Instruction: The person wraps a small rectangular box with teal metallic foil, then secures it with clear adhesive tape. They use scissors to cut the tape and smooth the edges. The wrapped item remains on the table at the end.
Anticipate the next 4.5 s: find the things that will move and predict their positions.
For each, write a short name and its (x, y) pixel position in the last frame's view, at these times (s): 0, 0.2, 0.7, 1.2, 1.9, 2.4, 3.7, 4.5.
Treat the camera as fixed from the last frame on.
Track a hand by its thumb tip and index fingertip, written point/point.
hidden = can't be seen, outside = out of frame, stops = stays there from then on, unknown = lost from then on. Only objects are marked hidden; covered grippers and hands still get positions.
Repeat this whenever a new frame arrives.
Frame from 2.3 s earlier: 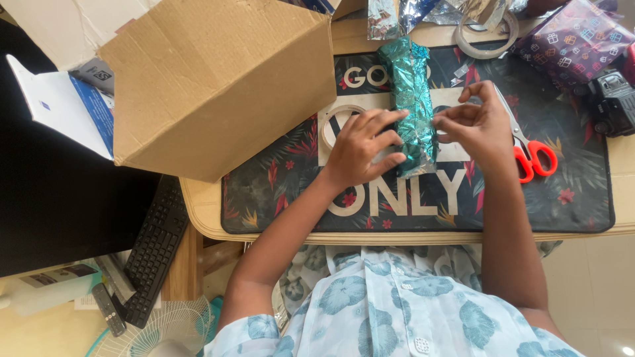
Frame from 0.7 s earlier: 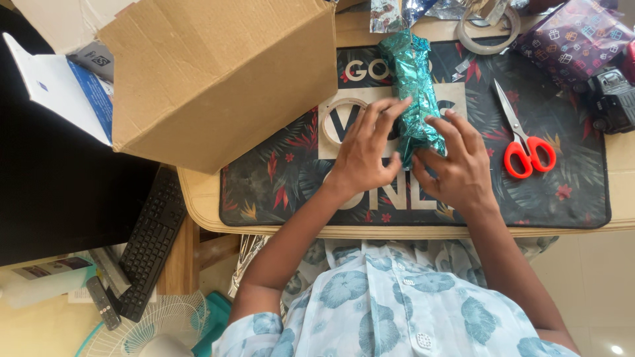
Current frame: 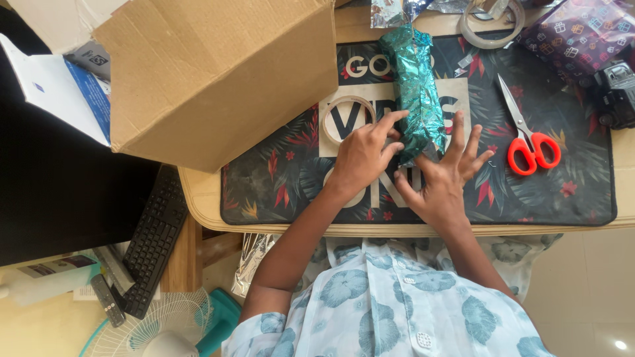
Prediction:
left hand: (400, 147)/(405, 110) (405, 149)/(412, 126) (402, 158)/(404, 151) (406, 178)/(398, 165) (405, 142)/(383, 138) (397, 145)/(391, 148) (391, 138)/(398, 134) (412, 142)/(405, 140)
right hand: (398, 178)/(409, 166) (404, 185)/(410, 174) (426, 168)/(434, 164) (440, 154)/(444, 145) (408, 144)/(414, 128) (409, 138)/(416, 126) (403, 160)/(420, 150) (413, 172)/(431, 169)

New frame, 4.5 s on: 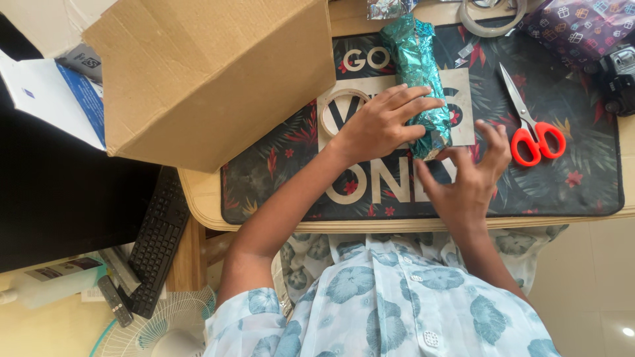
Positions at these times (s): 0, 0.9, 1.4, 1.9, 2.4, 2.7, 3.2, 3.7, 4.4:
left hand: (416, 135)/(409, 134) (415, 135)/(420, 133) (415, 143)/(420, 135) (422, 137)/(420, 134) (420, 139)/(429, 131) (426, 134)/(430, 128) (430, 131)/(432, 124) (435, 129)/(438, 120) (436, 132)/(449, 103)
right hand: (418, 166)/(436, 162) (424, 176)/(435, 176) (414, 168)/(428, 167) (418, 155)/(438, 147) (427, 153)/(436, 149) (432, 147)/(441, 140) (440, 139)/(452, 142) (444, 138)/(458, 142) (441, 151)/(464, 120)

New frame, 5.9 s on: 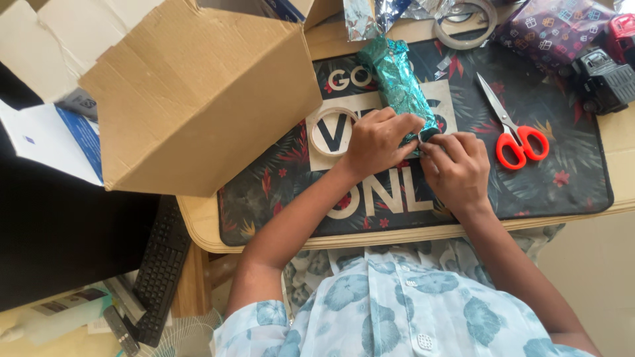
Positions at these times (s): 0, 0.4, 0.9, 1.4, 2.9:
teal foil-wrapped box: (401, 91) (403, 88) (404, 90) (405, 90) (411, 99)
left hand: (417, 138)/(417, 125) (413, 140)/(421, 135) stops
right hand: (425, 152)/(422, 144) (425, 151)/(425, 148) (430, 152)/(426, 149) (426, 152)/(425, 147) (498, 146)/(502, 146)

